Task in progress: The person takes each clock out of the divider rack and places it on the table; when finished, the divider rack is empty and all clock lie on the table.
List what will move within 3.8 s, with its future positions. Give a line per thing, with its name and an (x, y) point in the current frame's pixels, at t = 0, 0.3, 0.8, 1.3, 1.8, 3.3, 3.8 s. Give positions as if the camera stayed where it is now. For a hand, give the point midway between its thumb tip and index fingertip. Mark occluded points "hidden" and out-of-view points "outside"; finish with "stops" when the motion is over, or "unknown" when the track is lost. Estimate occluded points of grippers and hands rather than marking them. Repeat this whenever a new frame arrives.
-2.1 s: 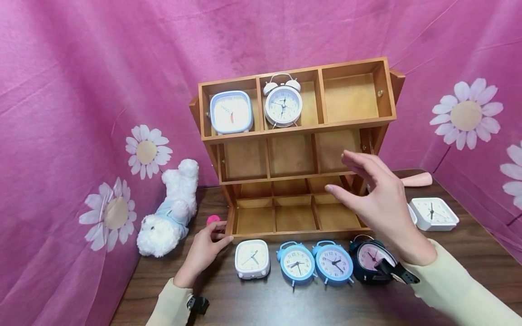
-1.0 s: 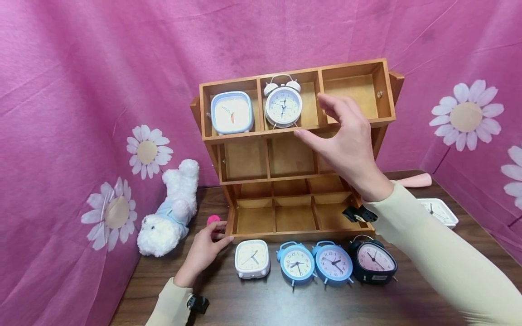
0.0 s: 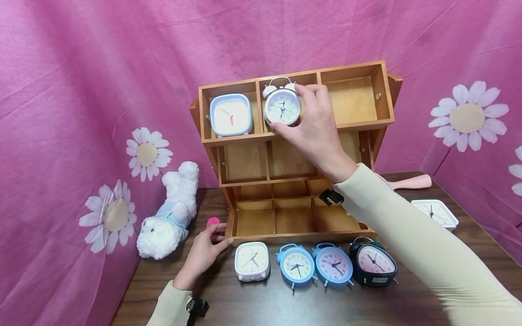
white twin-bell alarm clock: (282, 107) (282, 108) (281, 107) (282, 105) (287, 102) (336, 148) (359, 170)
right hand: (289, 104) (287, 106) (287, 106) (289, 105) (291, 101) (345, 150) (368, 172)

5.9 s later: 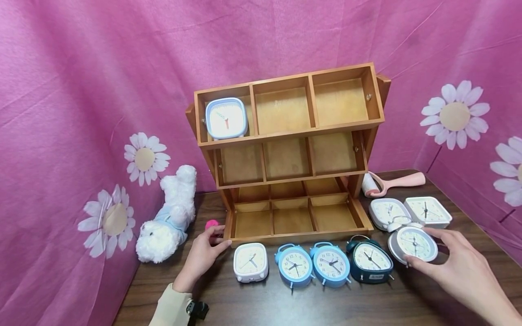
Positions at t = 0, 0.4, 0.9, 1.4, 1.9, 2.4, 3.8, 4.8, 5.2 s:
white twin-bell alarm clock: (414, 245) (410, 253) (409, 256) (409, 257) (404, 252) stops
right hand: (425, 245) (422, 253) (421, 257) (422, 256) (425, 245) (403, 220) (275, 140) (228, 112) (221, 110)

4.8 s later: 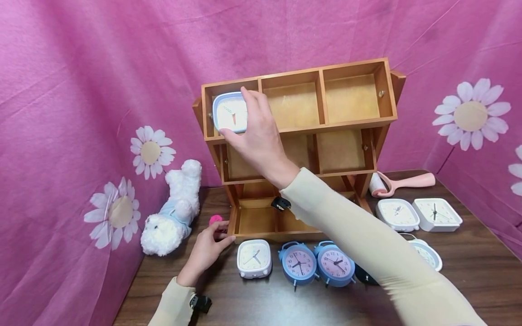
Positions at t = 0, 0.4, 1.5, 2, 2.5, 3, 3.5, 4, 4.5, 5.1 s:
lavender-blue square clock: (233, 113) (233, 114) (231, 113) (229, 112) (228, 109) (232, 110) (264, 120) (321, 134) (354, 154) (385, 189)
right hand: (235, 107) (229, 104) (228, 105) (227, 105) (225, 104) (231, 105) (265, 116) (322, 131) (356, 154) (391, 191)

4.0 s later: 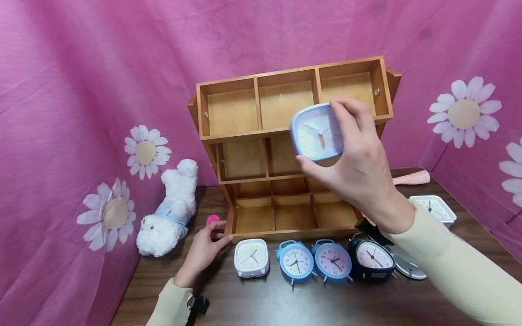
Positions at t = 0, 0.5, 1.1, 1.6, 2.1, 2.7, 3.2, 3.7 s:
lavender-blue square clock: (317, 132) (349, 153) (381, 186) (416, 209) (443, 224) (458, 241) (455, 247) (455, 248)
right hand: (319, 129) (353, 152) (387, 189) (424, 207) (450, 220) (465, 235) (464, 244) (463, 245)

